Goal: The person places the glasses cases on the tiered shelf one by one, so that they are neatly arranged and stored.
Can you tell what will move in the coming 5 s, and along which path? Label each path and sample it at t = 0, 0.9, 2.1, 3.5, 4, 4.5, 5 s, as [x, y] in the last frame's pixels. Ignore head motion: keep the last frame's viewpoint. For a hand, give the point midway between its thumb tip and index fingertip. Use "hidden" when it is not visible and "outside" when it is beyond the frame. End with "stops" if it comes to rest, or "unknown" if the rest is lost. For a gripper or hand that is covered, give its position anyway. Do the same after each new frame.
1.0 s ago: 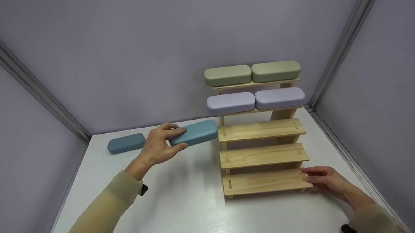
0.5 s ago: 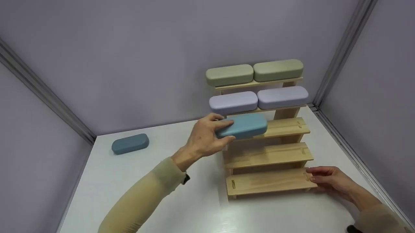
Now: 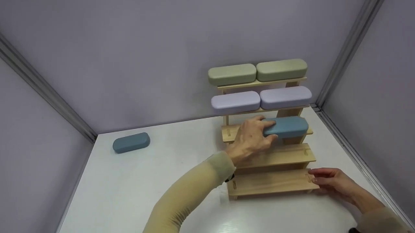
blue glasses case: [132, 142] [132, 142] [132, 142] [135, 141] [134, 140] [136, 143] [147, 139]
left hand: [276, 128] [280, 126] [162, 145] [132, 142] [129, 145] [132, 148] [142, 145]

